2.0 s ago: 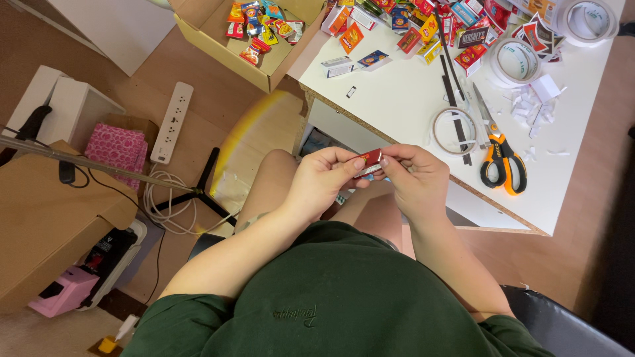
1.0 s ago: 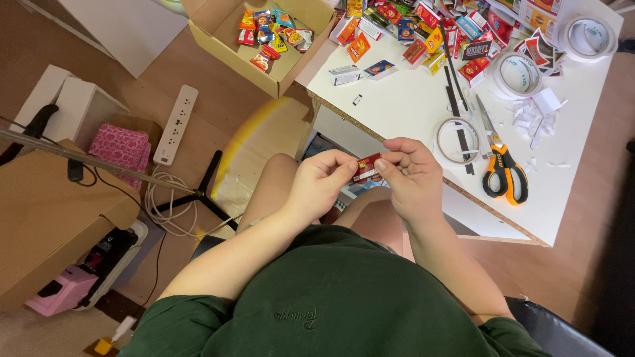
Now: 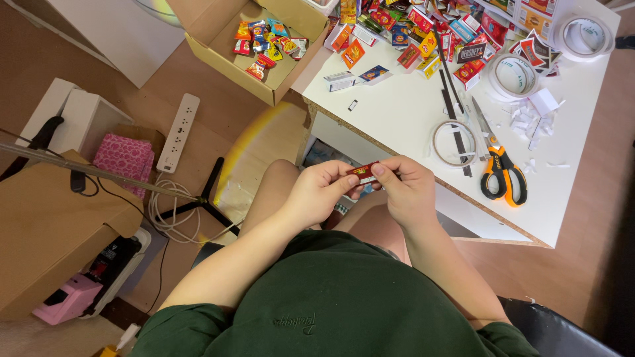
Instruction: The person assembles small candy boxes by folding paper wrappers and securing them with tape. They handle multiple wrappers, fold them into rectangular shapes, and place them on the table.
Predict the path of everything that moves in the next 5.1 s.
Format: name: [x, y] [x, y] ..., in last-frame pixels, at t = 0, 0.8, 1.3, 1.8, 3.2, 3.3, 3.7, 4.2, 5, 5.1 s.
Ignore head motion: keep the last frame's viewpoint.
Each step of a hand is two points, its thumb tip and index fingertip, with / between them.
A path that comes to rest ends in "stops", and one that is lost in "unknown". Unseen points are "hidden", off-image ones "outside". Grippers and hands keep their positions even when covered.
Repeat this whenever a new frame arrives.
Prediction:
small red candy wrapper: [364, 174] [354, 167] [349, 164] [347, 165] [350, 170] [350, 170] [348, 166] [360, 161] [362, 173] [364, 176]
left hand: [355, 177]/[361, 178] [341, 160]/[355, 165] [335, 154]/[351, 158] [336, 157]/[345, 155] [351, 169]/[360, 158] [351, 169]/[358, 157] [351, 168]/[353, 154] [351, 166]/[345, 136] [349, 168]/[349, 162] [352, 173]/[352, 170]
right hand: [373, 165]/[372, 173] [352, 178]/[359, 163] [354, 174]/[356, 168] [351, 177]/[357, 175] [359, 175]/[350, 168] [357, 178]/[349, 167] [352, 183]/[347, 160] [364, 186]/[356, 154] [357, 186]/[350, 174] [359, 186]/[353, 179]

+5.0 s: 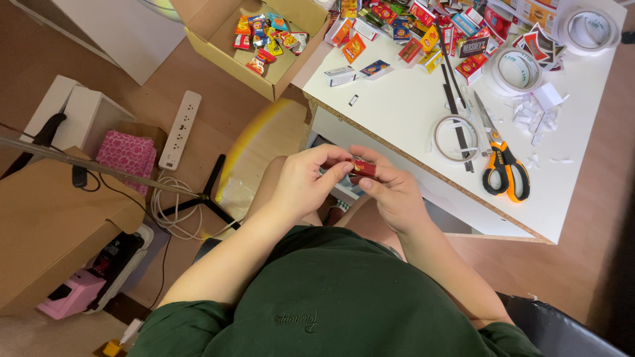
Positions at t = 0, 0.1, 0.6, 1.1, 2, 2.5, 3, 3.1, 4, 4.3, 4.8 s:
small red candy wrapper: [363, 169] [365, 172] [364, 169] [359, 173] [350, 169] [349, 172] [331, 149] [331, 149] [327, 159] [332, 164] [333, 165]
short black strip with white backing: [353, 100] [353, 100] [353, 100] [353, 100] [353, 100] [353, 100] [353, 100] [352, 101] [357, 153] [355, 160] [358, 166]
left hand: [349, 163]/[350, 157] [353, 168]/[352, 165] [353, 172]/[349, 175] [346, 171]/[348, 176] [348, 174]/[350, 149] [345, 176]/[345, 169] [324, 155]/[323, 152] [325, 156]/[325, 153] [348, 157]/[350, 156] [354, 165]/[353, 160] [355, 168]/[353, 162]
right hand: [358, 182]/[350, 169] [360, 181]/[353, 175] [367, 175]/[359, 172] [369, 176]/[367, 176] [349, 186]/[349, 167] [350, 176]/[355, 175] [351, 123]/[358, 99] [351, 125]/[353, 105] [363, 159]/[366, 149] [356, 173]/[354, 169] [358, 169]/[360, 156]

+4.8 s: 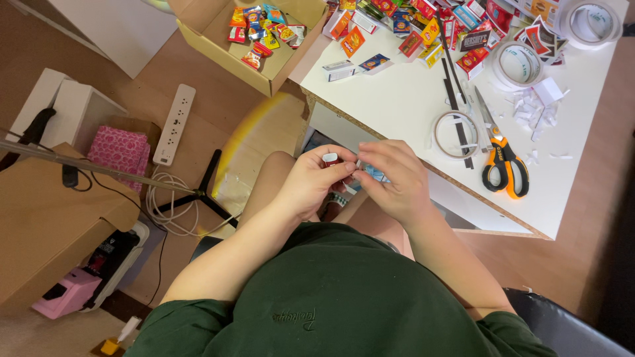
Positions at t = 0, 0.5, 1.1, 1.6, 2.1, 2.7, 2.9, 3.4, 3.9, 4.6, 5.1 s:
small red candy wrapper: [331, 162] [356, 120] [363, 103] [358, 104] stops
short black strip with white backing: [358, 164] [394, 129] [399, 126] [399, 126] [399, 126] [399, 126] [399, 126] [399, 126] [398, 129] stops
thin white tape roll: [456, 134] [456, 134] [456, 131] [450, 129] [434, 136] [444, 97] [436, 95] [432, 96] [439, 102] [430, 92] [440, 109]
left hand: [354, 165]/[352, 158] [360, 130]/[353, 109] [368, 110]/[363, 89] [401, 177]/[403, 158] [404, 166]/[405, 157] [375, 161]/[381, 150] [376, 160]/[387, 143] [376, 154]/[389, 139] [374, 149]/[392, 132] [374, 151]/[392, 132] [393, 148]/[386, 122]
right hand: [358, 166]/[360, 154] [399, 127]/[402, 123] [433, 126]/[439, 132] [461, 144]/[464, 150] [408, 163]/[413, 156] [413, 123]/[421, 114] [410, 123]/[415, 113] [407, 125]/[410, 117] [410, 122]/[413, 114] [406, 123]/[409, 113] [407, 131]/[416, 123]

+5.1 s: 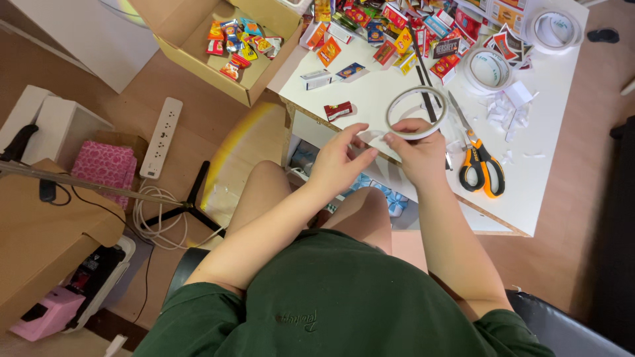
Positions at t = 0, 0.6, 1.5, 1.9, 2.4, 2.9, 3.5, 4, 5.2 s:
short black strip with white backing: [375, 137] [367, 142] [354, 139] [331, 129] [311, 135] [322, 138] [317, 125] [317, 127] [320, 146]
thin white tape roll: [416, 113] [397, 120] [410, 113] [376, 123] [350, 116] [359, 118] [427, 105] [408, 118] [405, 125]
left hand: [374, 152]/[366, 128] [360, 145]/[362, 133] [351, 146]/[351, 133] [331, 138]/[332, 134] [307, 132]/[312, 135] [318, 135]/[323, 135] [309, 131]/[315, 127] [309, 132]/[315, 129] [315, 141]/[316, 128]
right hand: [388, 136]/[395, 128] [379, 146]/[381, 135] [358, 132]/[368, 132] [333, 130]/[349, 115] [314, 130]/[330, 117] [327, 132]/[343, 121] [397, 131]/[399, 110] [392, 135]/[390, 125] [340, 146]/[334, 136]

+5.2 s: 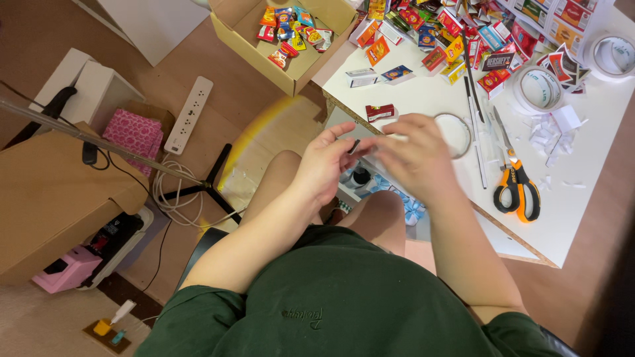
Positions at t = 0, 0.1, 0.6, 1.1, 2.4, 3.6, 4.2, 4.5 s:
short black strip with white backing: [354, 146] [356, 153] [357, 150] [358, 148] [370, 157] [372, 156] [375, 155] [377, 153]
left hand: [350, 141]/[353, 128] [353, 145]/[355, 130] [363, 143]/[374, 134] [356, 147]/[364, 148] [363, 156]/[369, 153] [365, 157]/[370, 157] [368, 156]/[373, 156] [377, 158]/[375, 153]
right hand: [377, 149]/[374, 138] [361, 150]/[356, 142] [367, 142]/[365, 144] [364, 144]/[365, 143] [374, 155]/[372, 157] [379, 156]/[377, 162] [380, 155]/[378, 156] [385, 152]/[379, 154]

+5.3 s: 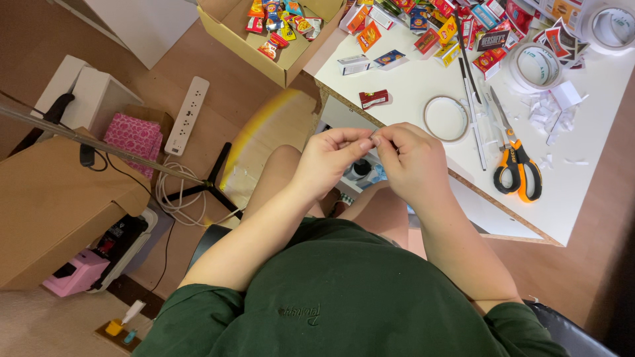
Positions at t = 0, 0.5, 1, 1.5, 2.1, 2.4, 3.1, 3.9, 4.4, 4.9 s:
small red candy wrapper: [374, 98] [374, 98] [374, 98] [374, 98] [374, 98] [379, 97] [378, 95] [364, 150] [364, 155] [366, 155]
short black strip with white backing: [372, 139] [370, 140] [370, 132] [377, 130] [386, 137] [416, 114] [417, 116] [389, 158] [378, 156] [372, 155]
left hand: [369, 142]/[371, 133] [361, 142]/[369, 134] [363, 136]/[363, 131] [371, 135]/[376, 139] [379, 134]/[381, 140] [380, 103]/[383, 86] [375, 100]/[374, 91] [356, 132]/[371, 138] [365, 139]/[379, 146] [363, 140]/[375, 151]
right hand: [379, 136]/[375, 139] [381, 140]/[375, 143] [463, 109]/[457, 104] [410, 123]/[407, 117] [395, 130]/[398, 135] [428, 119]/[425, 124] [424, 124]/[426, 125] [398, 165]/[402, 163] [384, 157]/[389, 160] [381, 157]/[388, 158]

